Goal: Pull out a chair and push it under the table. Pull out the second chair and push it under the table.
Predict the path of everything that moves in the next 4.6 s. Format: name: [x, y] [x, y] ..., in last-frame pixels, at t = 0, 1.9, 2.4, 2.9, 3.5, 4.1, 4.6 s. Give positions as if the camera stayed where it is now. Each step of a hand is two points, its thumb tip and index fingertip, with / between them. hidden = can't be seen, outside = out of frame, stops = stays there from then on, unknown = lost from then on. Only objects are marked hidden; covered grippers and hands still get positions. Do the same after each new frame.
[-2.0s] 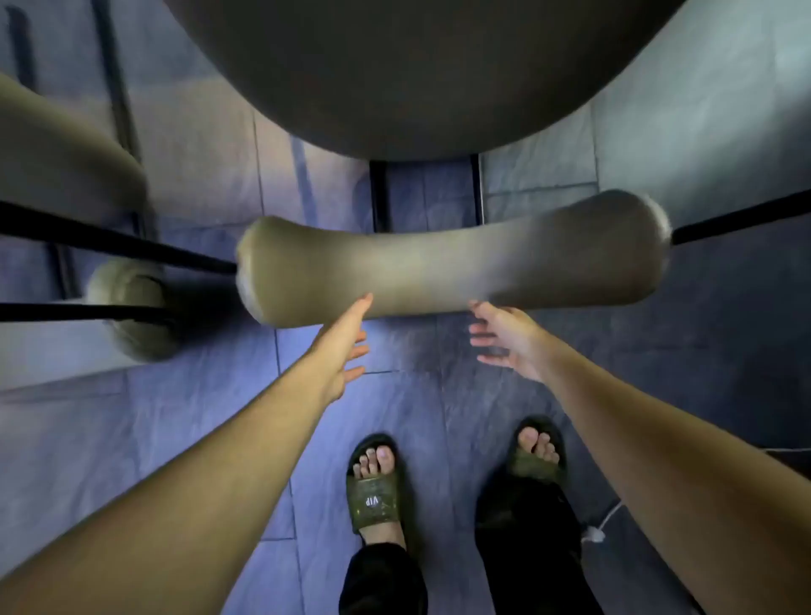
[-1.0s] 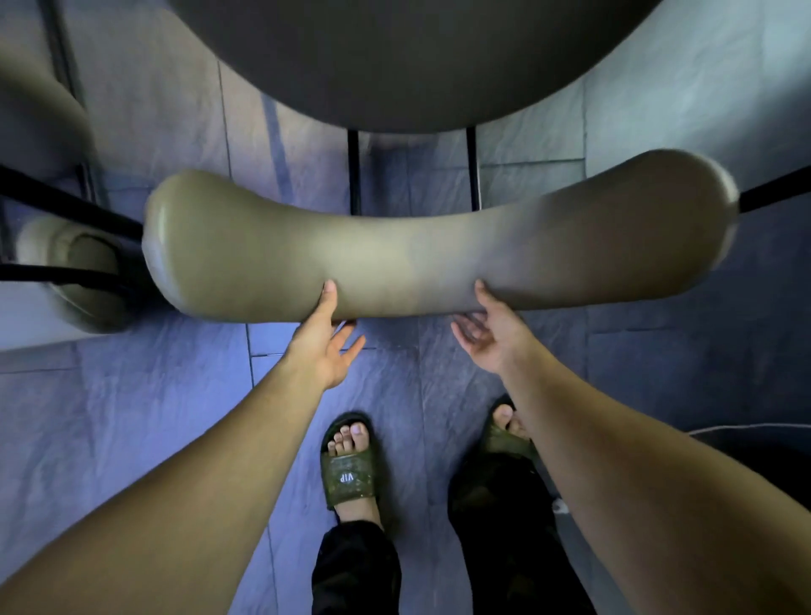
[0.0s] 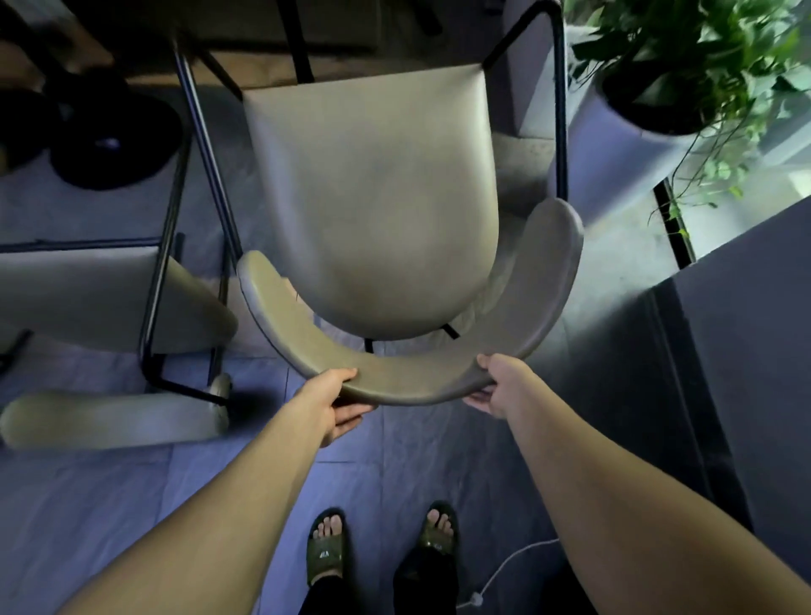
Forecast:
beige padded chair with black metal frame: [380, 228] hidden [362, 182] stops
beige padded chair with black metal frame: [108, 304] [108, 304] [108, 304] [108, 304] [108, 304] [108, 304] [140, 349]

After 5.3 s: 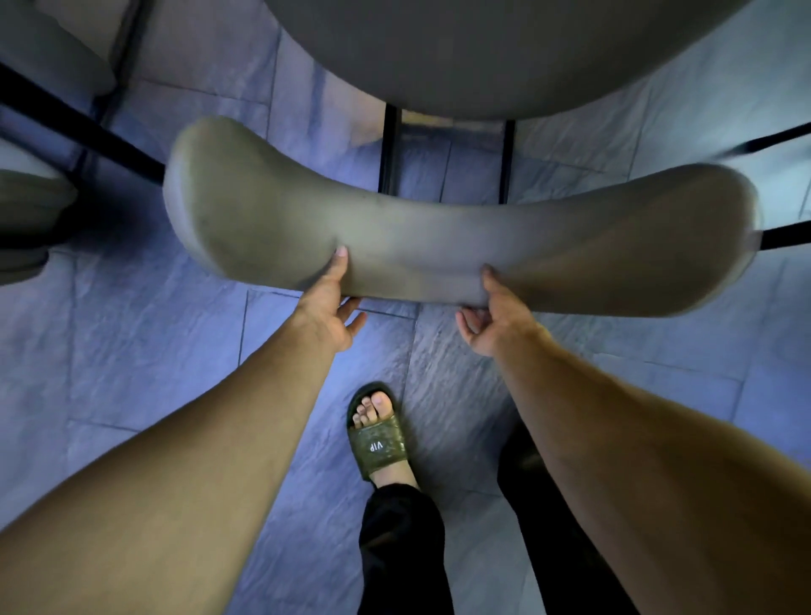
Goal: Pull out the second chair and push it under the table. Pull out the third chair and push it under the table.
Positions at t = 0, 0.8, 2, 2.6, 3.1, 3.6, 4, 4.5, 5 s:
beige padded chair with black metal frame: [488, 57] hidden hidden outside outside stops
beige padded chair with black metal frame: [44, 57] [44, 57] [44, 57] [44, 57] [44, 57] [44, 57] [44, 57] [44, 57] [257, 20]

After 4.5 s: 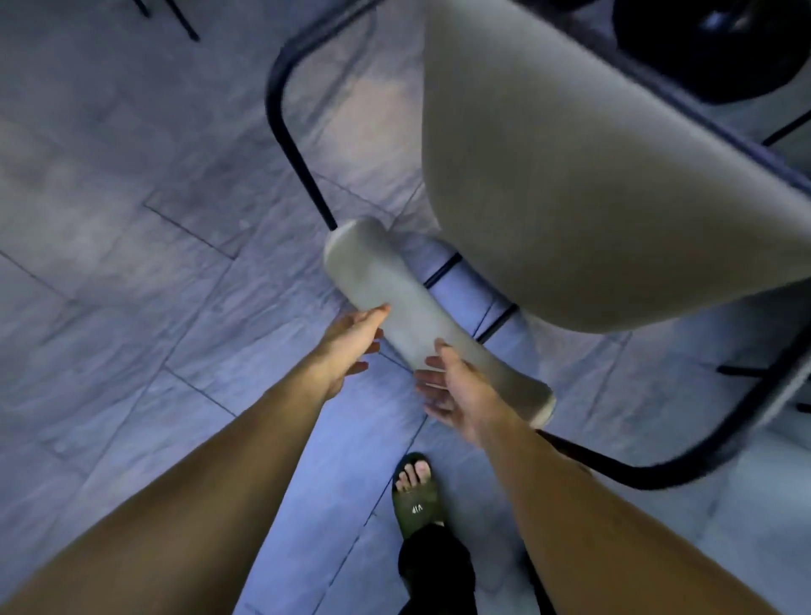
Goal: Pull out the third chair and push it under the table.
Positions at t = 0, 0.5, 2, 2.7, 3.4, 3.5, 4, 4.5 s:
beige padded chair with black metal frame: [583, 203] [523, 278] [810, 25] outside outside outside outside outside
left hand: [386, 302]/[385, 314] [385, 312]/[377, 325] [497, 183]/[460, 192] outside outside outside outside outside
right hand: [436, 340]/[420, 362] [427, 356]/[404, 375] [635, 310]/[585, 333] outside outside outside outside outside

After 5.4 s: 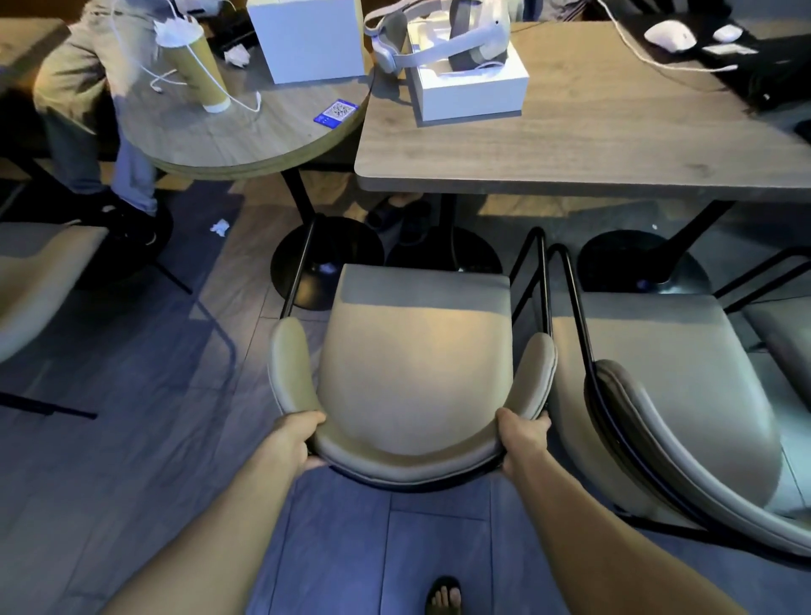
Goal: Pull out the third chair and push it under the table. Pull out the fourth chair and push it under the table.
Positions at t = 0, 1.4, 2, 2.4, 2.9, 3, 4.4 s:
beige padded chair with black metal frame: [672, 399] [672, 399] [665, 392] [656, 384] [666, 389] [669, 391] [766, 397]
beige padded chair with black metal frame: [418, 365] [361, 336] stops
left hand: [330, 418]/[326, 421] [717, 436]/[625, 440] [676, 438]/[636, 426] [653, 421]/[621, 409] [654, 424]/[624, 420] [657, 425]/[625, 421] outside
right hand: [498, 413]/[542, 410] outside outside outside outside outside outside

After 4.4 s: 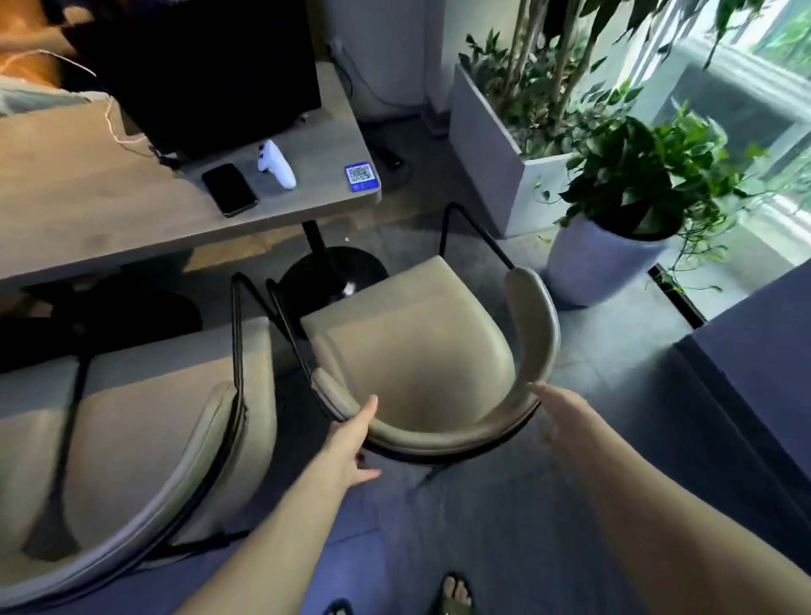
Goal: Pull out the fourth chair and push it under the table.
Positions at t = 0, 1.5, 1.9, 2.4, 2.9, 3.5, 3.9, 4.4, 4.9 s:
beige padded chair with black metal frame: [416, 355] [378, 375] [379, 380] [376, 380] [373, 380] [363, 383] [347, 387] [336, 387] [329, 394]
left hand: [382, 389]/[362, 413] [293, 418]/[293, 423] [292, 428]/[289, 432] [288, 428]/[285, 431] [292, 426]/[288, 430] [213, 411]/[209, 418] [221, 441]/[193, 419] [221, 438]/[213, 412] [217, 431]/[218, 433]
right hand: [518, 388]/[542, 400] [479, 391]/[485, 392] [480, 399]/[488, 400] [473, 401]/[485, 401] [475, 400]/[500, 393] [389, 402]/[424, 374] [252, 441]/[281, 400] [261, 442]/[276, 401] [242, 420]/[272, 420]

